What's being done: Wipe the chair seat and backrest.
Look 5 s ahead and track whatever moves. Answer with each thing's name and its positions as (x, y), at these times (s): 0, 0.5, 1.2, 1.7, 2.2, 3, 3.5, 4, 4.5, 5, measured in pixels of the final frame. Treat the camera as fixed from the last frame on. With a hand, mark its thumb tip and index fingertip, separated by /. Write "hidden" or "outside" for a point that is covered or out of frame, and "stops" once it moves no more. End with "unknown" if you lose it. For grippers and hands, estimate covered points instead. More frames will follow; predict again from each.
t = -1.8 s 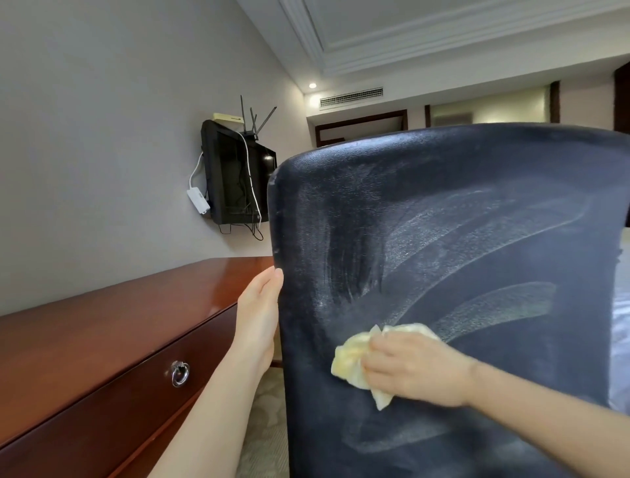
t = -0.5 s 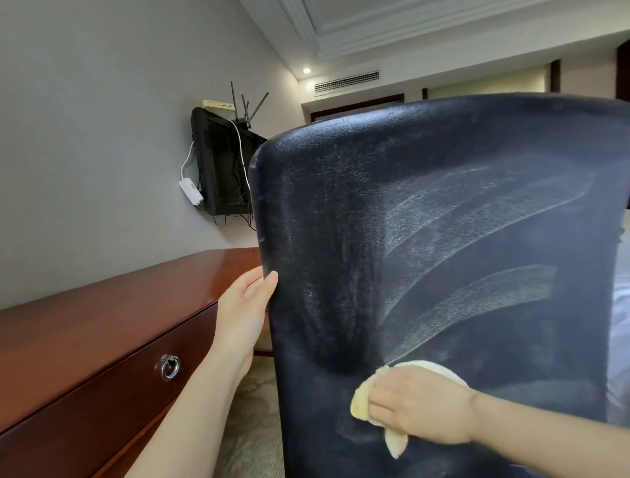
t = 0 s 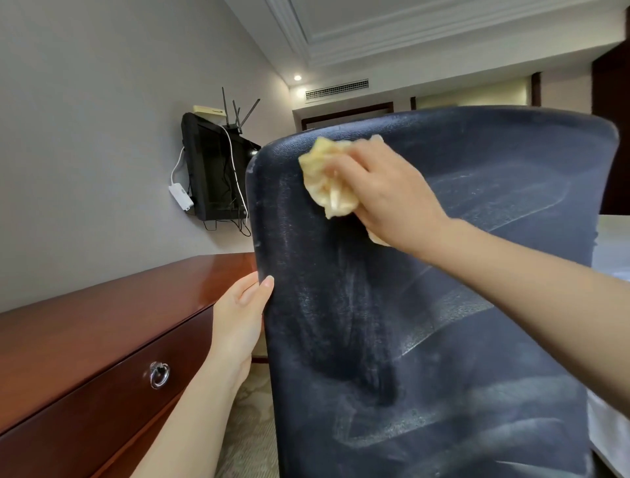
yellow cleaning cloth: (330, 179) (302, 324) (381, 193) (330, 276) (364, 394) (267, 221) (322, 420) (393, 235) (388, 238) (416, 422)
black leather swivel chair: (425, 310) (427, 310) (431, 305) (432, 298) (430, 304) (396, 292) (413, 299) (446, 289) (440, 286) (436, 300)
left hand: (267, 277)/(265, 267) (267, 277)/(268, 268) (266, 278)/(260, 269) (265, 278)/(260, 267) (267, 278)/(258, 269) (227, 275)/(260, 270) (236, 271)/(258, 271) (351, 242)/(325, 186) (367, 288)/(344, 235) (365, 343)/(358, 276)
right hand: (345, 180)/(331, 166) (322, 340)/(307, 328) (401, 191)/(379, 183) (348, 279)/(335, 274) (382, 388)/(384, 410) (284, 243)/(274, 228) (345, 422)/(345, 439) (407, 226)/(390, 218) (408, 243)/(395, 234) (440, 432)/(438, 431)

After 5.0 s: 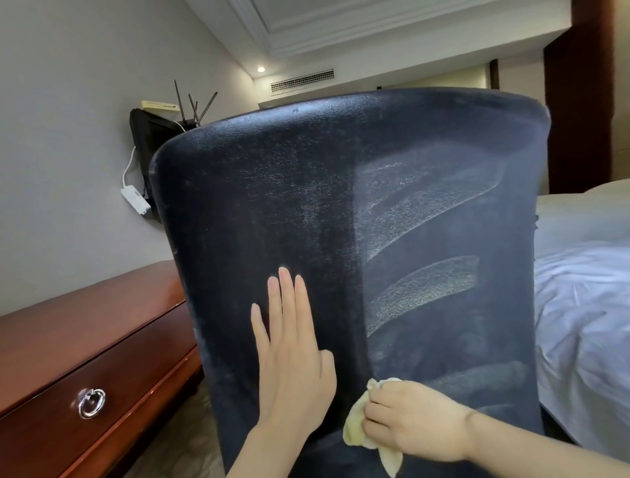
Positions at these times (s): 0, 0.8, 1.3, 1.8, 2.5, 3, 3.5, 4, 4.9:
yellow cleaning cloth: (369, 422) (309, 177) (316, 312) (365, 417) (409, 401) (378, 444) (492, 455) (451, 411) (366, 259)
black leather swivel chair: (364, 301) (349, 288) (353, 303) (361, 313) (361, 313) (361, 313) (361, 313) (361, 313) (341, 294)
left hand: (307, 348)/(295, 278) (303, 340)/(286, 284) (292, 339)/(285, 279) (352, 377)/(369, 380) (365, 340)/(396, 337) (341, 382)/(379, 374) (358, 412)/(373, 399) (423, 403)/(421, 357) (317, 328)/(301, 253)
right hand: (393, 430)/(390, 430) (323, 185)/(315, 182) (323, 311)/(317, 317) (388, 430)/(368, 437) (471, 415)/(453, 408) (396, 457)/(411, 387) (472, 382)/(473, 403) (434, 387)/(433, 332) (344, 284)/(334, 270)

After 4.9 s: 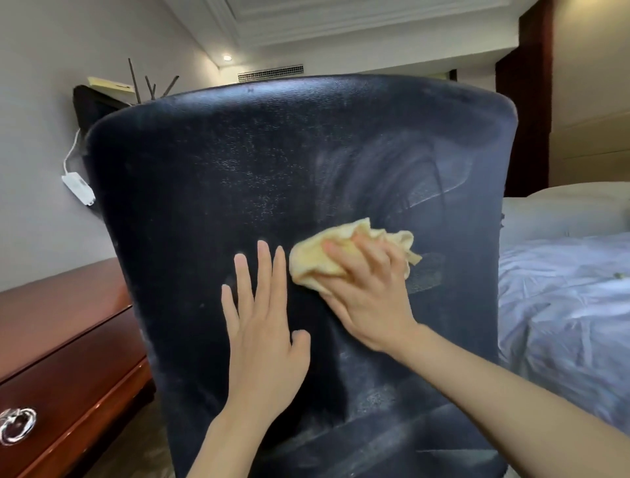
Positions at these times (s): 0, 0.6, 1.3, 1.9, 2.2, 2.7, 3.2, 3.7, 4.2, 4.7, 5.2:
yellow cleaning cloth: (343, 254) (351, 284) (340, 278) (369, 342) (377, 198) (335, 249) (370, 327) (278, 137) (242, 341) (338, 346) (440, 141)
black leather swivel chair: (320, 291) (319, 287) (316, 285) (322, 287) (317, 288) (314, 290) (322, 294) (330, 285) (323, 285) (317, 295) (291, 288)
left hand: (291, 328)/(275, 246) (280, 335)/(273, 249) (289, 331)/(269, 243) (303, 325)/(282, 241) (299, 326)/(282, 241) (280, 321)/(263, 246) (279, 372)/(278, 305) (170, 316)/(113, 303) (150, 334)/(135, 315) (169, 330)/(123, 310) (294, 299)/(235, 262)
right hand: (319, 280)/(309, 266) (349, 308)/(334, 301) (324, 318)/(307, 304) (371, 372)/(348, 358) (361, 228)/(343, 212) (318, 283)/(303, 266) (369, 341)/(347, 331) (250, 166)/(235, 133) (248, 375)/(235, 357) (348, 357)/(322, 345) (420, 144)/(412, 109)

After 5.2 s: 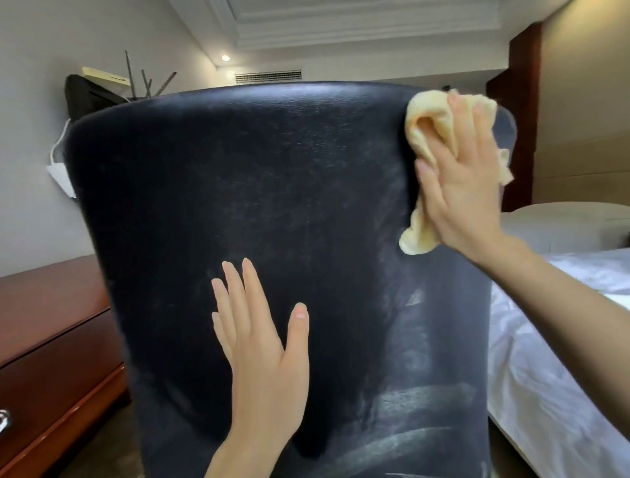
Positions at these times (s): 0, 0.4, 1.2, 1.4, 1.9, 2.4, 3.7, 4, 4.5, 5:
yellow cleaning cloth: (445, 153) (369, 334) (421, 247) (383, 175) (321, 340) (434, 406) (378, 447) (425, 400) (392, 189) (333, 303)
black leather swivel chair: (300, 291) (305, 291) (301, 286) (297, 286) (301, 289) (298, 301) (295, 295) (288, 300) (288, 296) (304, 285)
left hand: (298, 302)/(239, 262) (334, 335)/(271, 317) (291, 341)/(233, 331) (274, 338)/(219, 330) (244, 332)/(212, 308) (285, 330)/(243, 306) (288, 332)/(246, 305) (289, 336)/(250, 305) (302, 334)/(260, 304) (295, 333)/(253, 305)
right hand: (426, 154)/(419, 120) (364, 359)/(339, 343) (410, 257)/(392, 228) (372, 190)/(354, 160) (336, 369)/(308, 340) (432, 410)/(402, 390) (391, 446)/(361, 430) (429, 405)/(407, 407) (375, 203)/(352, 177) (332, 319)/(303, 296)

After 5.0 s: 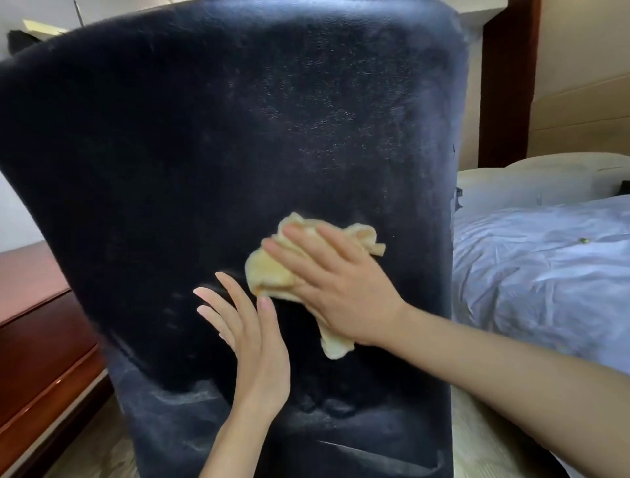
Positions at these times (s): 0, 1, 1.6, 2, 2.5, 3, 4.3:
yellow cleaning cloth: (300, 264) (457, 85) (313, 66) (330, 259) (367, 144) (203, 130) (316, 213)
black leather swivel chair: (266, 246) (257, 258) (262, 250) (267, 253) (277, 254) (274, 256) (281, 258)
left hand: (256, 295)/(213, 270) (270, 291)/(226, 269) (272, 296)/(224, 270) (275, 299)/(229, 272) (276, 301)/(232, 272) (263, 302)/(214, 273) (85, 310)/(103, 308)
right hand: (300, 280)/(267, 258) (442, 111)/(424, 77) (293, 96)/(276, 77) (337, 276)/(304, 262) (353, 153)/(325, 127) (194, 161)/(157, 144) (294, 233)/(278, 207)

